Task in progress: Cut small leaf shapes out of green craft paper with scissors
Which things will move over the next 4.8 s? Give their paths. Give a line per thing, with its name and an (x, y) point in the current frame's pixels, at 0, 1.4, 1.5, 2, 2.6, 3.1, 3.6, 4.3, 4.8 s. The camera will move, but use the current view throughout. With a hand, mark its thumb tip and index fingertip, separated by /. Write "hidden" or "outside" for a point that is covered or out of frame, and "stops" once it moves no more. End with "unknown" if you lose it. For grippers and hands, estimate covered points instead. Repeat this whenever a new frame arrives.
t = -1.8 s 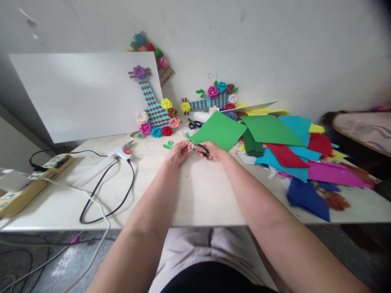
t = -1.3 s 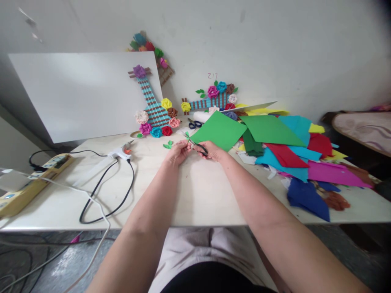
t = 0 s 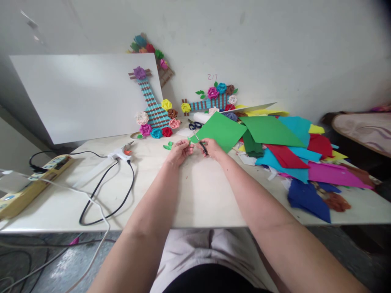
black-handled scissors: (202, 145) (202, 153) stops

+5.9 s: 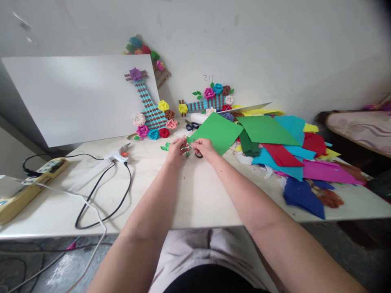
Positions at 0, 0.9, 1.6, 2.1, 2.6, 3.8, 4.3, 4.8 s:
black-handled scissors: (198, 153) (198, 153) (198, 153) (198, 153) (198, 153) (200, 150) (205, 147) (212, 141)
small green paper leaf piece: (189, 142) (191, 141) (191, 141) (187, 139) (166, 143) (166, 146) stops
left hand: (185, 136)/(185, 141) (191, 141)/(189, 143) (192, 142)/(188, 144) (185, 140)/(182, 141) (165, 146)/(166, 145) (193, 152)/(189, 144) (190, 146)/(190, 143) unknown
right hand: (189, 143)/(195, 146) (191, 143)/(193, 145) (192, 142)/(194, 143) (194, 142)/(194, 145) (198, 144)/(196, 147) (204, 151)/(203, 148) (208, 151)/(207, 147) (208, 141)/(209, 138)

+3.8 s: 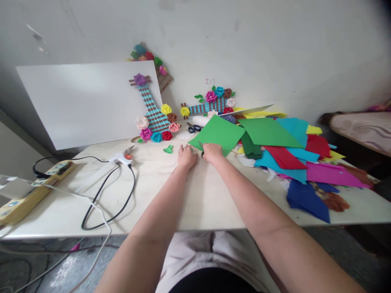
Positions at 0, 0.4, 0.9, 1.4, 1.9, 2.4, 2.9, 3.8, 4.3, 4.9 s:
black-handled scissors: (203, 153) (207, 150) (214, 145) (214, 142) (211, 141) (214, 140) (215, 141) (226, 143) stops
green craft paper sheet: (219, 134) (219, 134) (219, 134) (219, 134) (218, 135) (217, 125) (194, 118) (193, 111) (203, 119) (196, 121)
green paper scraps: (189, 155) (189, 155) (189, 155) (189, 155) (189, 155) (189, 155) (189, 155) (208, 160) (236, 153) (236, 153)
right hand: (206, 153)/(205, 151) (210, 153)/(209, 149) (210, 144)/(211, 140) (209, 137)/(210, 143) (206, 144)/(209, 144) (209, 137)/(210, 138) (214, 146)/(217, 146) (184, 162)/(182, 158) (205, 150)/(206, 145) (212, 135)/(206, 142)

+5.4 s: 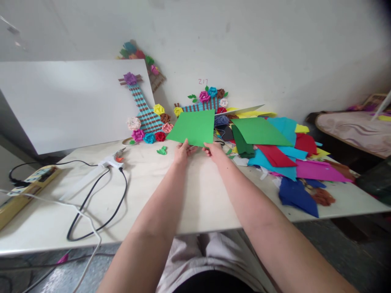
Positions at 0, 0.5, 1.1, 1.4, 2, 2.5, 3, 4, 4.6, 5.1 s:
right hand: (204, 144)/(205, 144) (200, 143)/(202, 135) (196, 148)/(196, 145) (197, 145)/(198, 146) (199, 142)/(201, 145) (199, 144)/(201, 146) (198, 142)/(201, 145) (201, 144)/(201, 141) (204, 143)/(204, 134) (204, 141)/(205, 134)

